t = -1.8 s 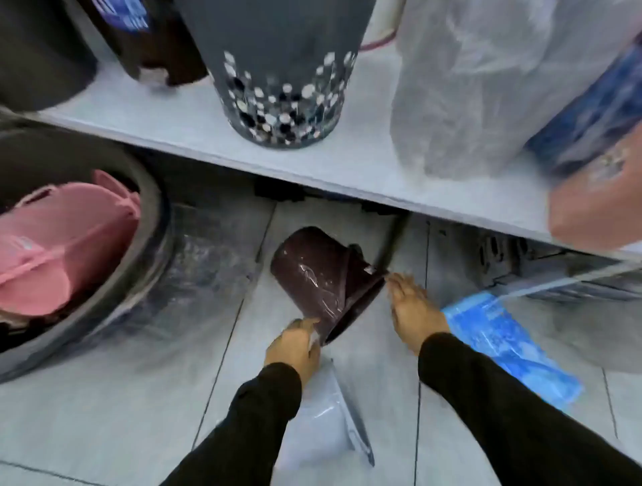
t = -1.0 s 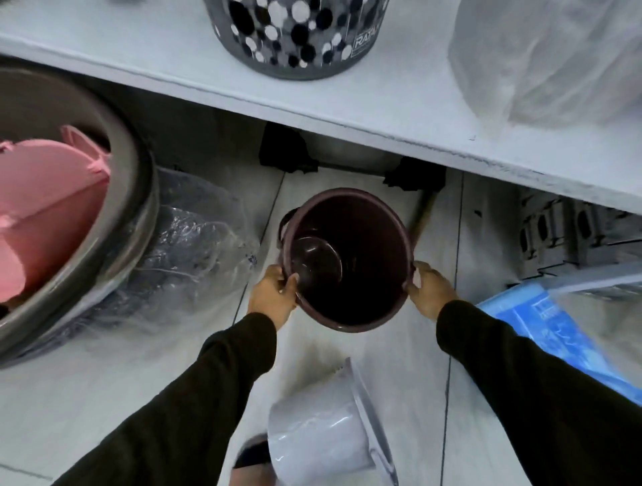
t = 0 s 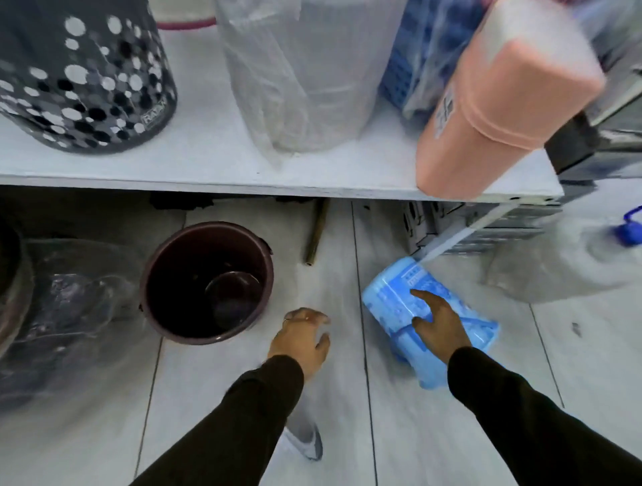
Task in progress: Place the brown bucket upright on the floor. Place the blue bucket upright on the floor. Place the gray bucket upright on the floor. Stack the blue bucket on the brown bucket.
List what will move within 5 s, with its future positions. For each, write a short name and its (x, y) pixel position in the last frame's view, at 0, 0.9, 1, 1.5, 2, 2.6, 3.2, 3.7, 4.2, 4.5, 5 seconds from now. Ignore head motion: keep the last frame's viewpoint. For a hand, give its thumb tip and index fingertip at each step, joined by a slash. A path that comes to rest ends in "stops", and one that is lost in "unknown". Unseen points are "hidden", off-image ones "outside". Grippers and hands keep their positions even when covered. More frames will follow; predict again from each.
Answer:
blue bucket: (421, 319) (453, 327) (446, 319) (423, 300) (423, 300) (423, 300) (423, 300) (423, 300) (426, 308) (407, 331) (209, 301)
gray bucket: (303, 433) (303, 433) (303, 433) (303, 433) (303, 433) (302, 391) (328, 444) (329, 463) stops
left hand: (327, 332)/(327, 315) (427, 347)/(428, 341) (411, 334)/(415, 329) (396, 330)/(377, 321) (340, 435)/(337, 409) outside outside (400, 413)/(373, 382) (418, 342)/(376, 351) (381, 368)/(333, 374) (182, 406)/(145, 416)
right hand: (418, 327)/(411, 298) (499, 321)/(505, 288) (500, 330)/(504, 292) (481, 320)/(492, 293) (441, 439)/(454, 413) outside outside (482, 376)/(489, 377) (463, 341)/(461, 350) (471, 364)/(461, 366) (307, 305)/(297, 293)

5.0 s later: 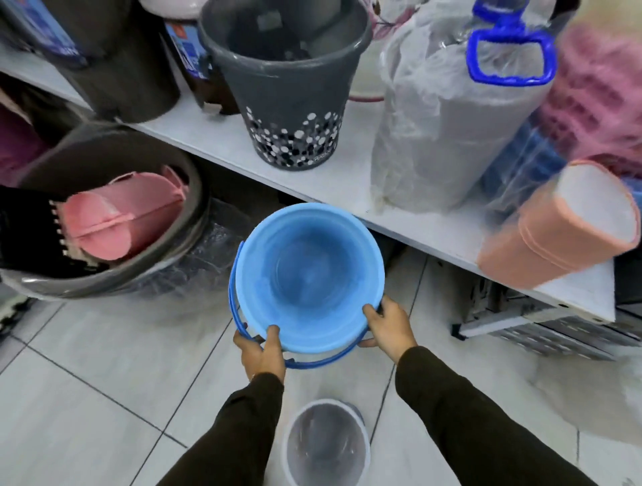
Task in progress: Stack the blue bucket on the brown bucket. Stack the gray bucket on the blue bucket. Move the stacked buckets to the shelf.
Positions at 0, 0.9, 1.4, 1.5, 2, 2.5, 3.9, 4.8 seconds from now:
brown bucket: (300, 271) (300, 271) (300, 271) (300, 271) (300, 271) hidden hidden (140, 69)
blue bucket: (309, 279) (288, 298) (288, 306) (288, 306) (288, 306) (288, 306) (276, 302) outside
gray bucket: (326, 445) (326, 445) (326, 445) (327, 448) (362, 408) (302, 309) (280, 304) outside
left hand: (273, 329)/(250, 326) (249, 326)/(230, 324) (285, 420)/(270, 412) (297, 450)/(281, 441) (317, 436)/(317, 421) (254, 352)/(251, 332) (236, 327)/(227, 315) unknown
right hand: (366, 307)/(362, 298) (316, 335)/(332, 333) (355, 438)/(370, 426) (354, 470)/(368, 462) (401, 440)/(415, 440) (336, 327)/(342, 328) (297, 330)/(320, 321) unknown

